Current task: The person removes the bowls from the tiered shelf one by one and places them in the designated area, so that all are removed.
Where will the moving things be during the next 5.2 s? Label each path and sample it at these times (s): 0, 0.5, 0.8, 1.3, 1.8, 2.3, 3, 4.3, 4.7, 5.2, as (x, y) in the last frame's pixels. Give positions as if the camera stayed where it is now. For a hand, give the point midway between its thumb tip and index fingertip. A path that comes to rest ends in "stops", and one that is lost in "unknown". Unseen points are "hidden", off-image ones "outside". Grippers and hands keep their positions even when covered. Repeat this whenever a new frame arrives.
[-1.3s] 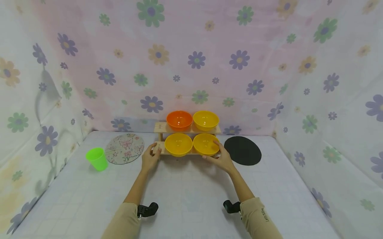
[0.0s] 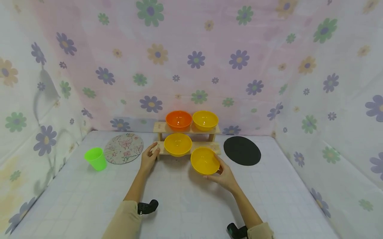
yellow plastic bowl: (205, 161) (191, 172) (180, 176) (170, 179) stops
yellow plastic bowl: (178, 144) (178, 144) (178, 144) (178, 144) (178, 144) (178, 144) (178, 144) (179, 147) (185, 152) (196, 160)
right hand: (213, 165) (200, 174) (189, 178) (179, 181) (179, 182) (193, 166) (191, 146) (188, 147) (194, 153) (204, 162)

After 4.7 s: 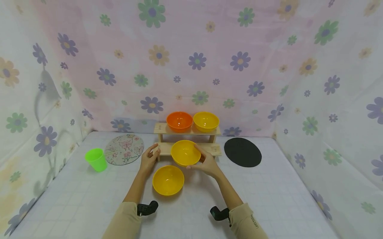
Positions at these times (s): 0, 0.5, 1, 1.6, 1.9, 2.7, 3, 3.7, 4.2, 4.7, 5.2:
yellow plastic bowl: (186, 153) (196, 162) (199, 171) (199, 176) stops
right hand: (194, 154) (204, 163) (208, 173) (208, 178) (207, 180) (213, 165) (220, 146) (221, 123) (214, 123) (215, 124) (218, 126)

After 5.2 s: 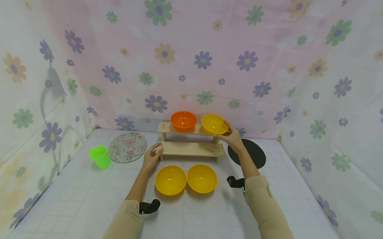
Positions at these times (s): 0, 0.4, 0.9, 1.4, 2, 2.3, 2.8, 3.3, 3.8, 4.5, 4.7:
yellow plastic bowl: (214, 125) (218, 132) (225, 144) (228, 157) (231, 170) (231, 174) stops
right hand: (223, 127) (227, 134) (233, 147) (237, 161) (240, 174) (240, 177) (240, 180) (240, 179) (242, 167) (223, 142) (217, 138)

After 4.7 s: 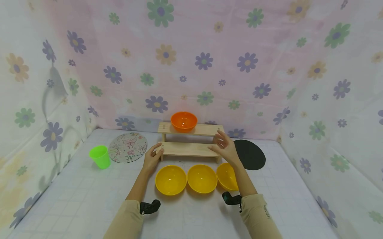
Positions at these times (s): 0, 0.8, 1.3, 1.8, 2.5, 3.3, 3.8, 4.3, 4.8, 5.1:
orange plastic bowl: (184, 121) (184, 121) (184, 121) (185, 121) (185, 122) (182, 123) (184, 123) (192, 128) (207, 134) (217, 139)
right hand: (218, 139) (203, 127) (195, 123) (195, 123) (193, 124) (190, 125) (193, 126) (200, 130) (216, 137) (226, 143)

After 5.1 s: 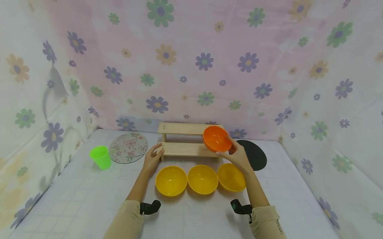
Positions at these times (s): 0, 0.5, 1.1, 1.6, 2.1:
orange plastic bowl: (217, 139) (236, 155) (256, 168) (264, 179) (263, 184)
right hand: (226, 143) (245, 159) (266, 173) (274, 185) (274, 190)

